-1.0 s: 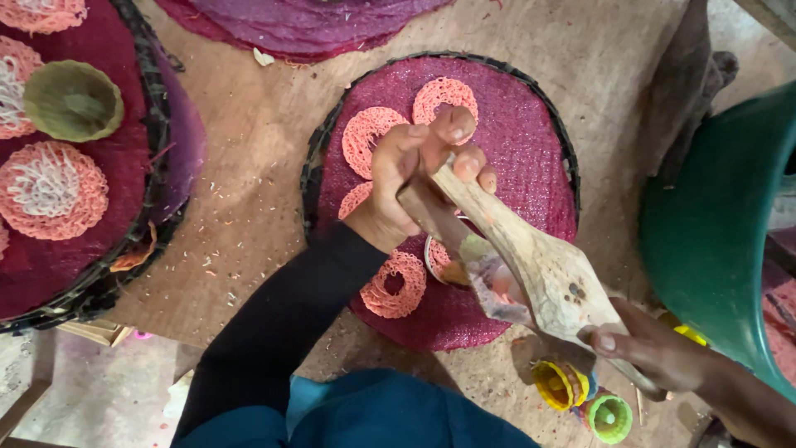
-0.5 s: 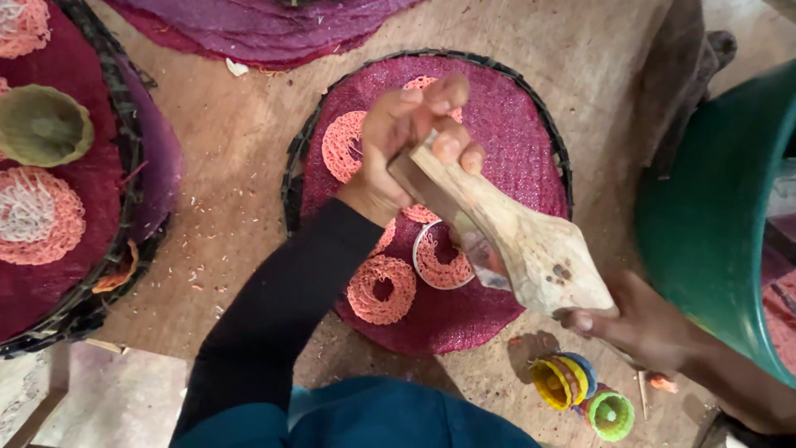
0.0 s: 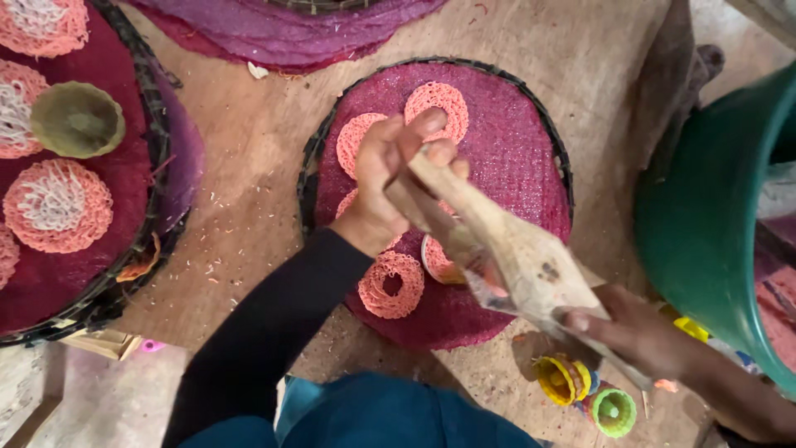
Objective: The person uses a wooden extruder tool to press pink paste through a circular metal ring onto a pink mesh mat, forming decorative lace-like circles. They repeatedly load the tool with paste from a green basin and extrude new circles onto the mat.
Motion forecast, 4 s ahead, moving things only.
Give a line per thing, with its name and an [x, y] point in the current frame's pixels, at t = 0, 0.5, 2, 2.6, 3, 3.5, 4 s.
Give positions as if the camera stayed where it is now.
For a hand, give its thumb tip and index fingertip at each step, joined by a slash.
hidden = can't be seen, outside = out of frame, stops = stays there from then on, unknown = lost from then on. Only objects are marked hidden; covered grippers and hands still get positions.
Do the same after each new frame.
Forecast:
wooden extruder press: [516, 261] [559, 256] [680, 159] [661, 193] [505, 268] [404, 269] [429, 266]
round woven tray with pink mesh mat: [438, 202] [438, 202] [438, 202] [457, 187] [451, 192] stops
left hand: [398, 101]/[436, 121] [522, 307]/[536, 244] [320, 264]/[263, 210] [382, 104]/[348, 68] [248, 115]/[439, 67] [230, 186]/[265, 225] [279, 177]/[301, 198]
right hand: [566, 318]/[571, 326] [555, 334]/[529, 261] [602, 245]/[594, 201] [589, 270]/[589, 239] [594, 352]/[524, 314] [492, 274]/[475, 292] [498, 267]/[502, 311]

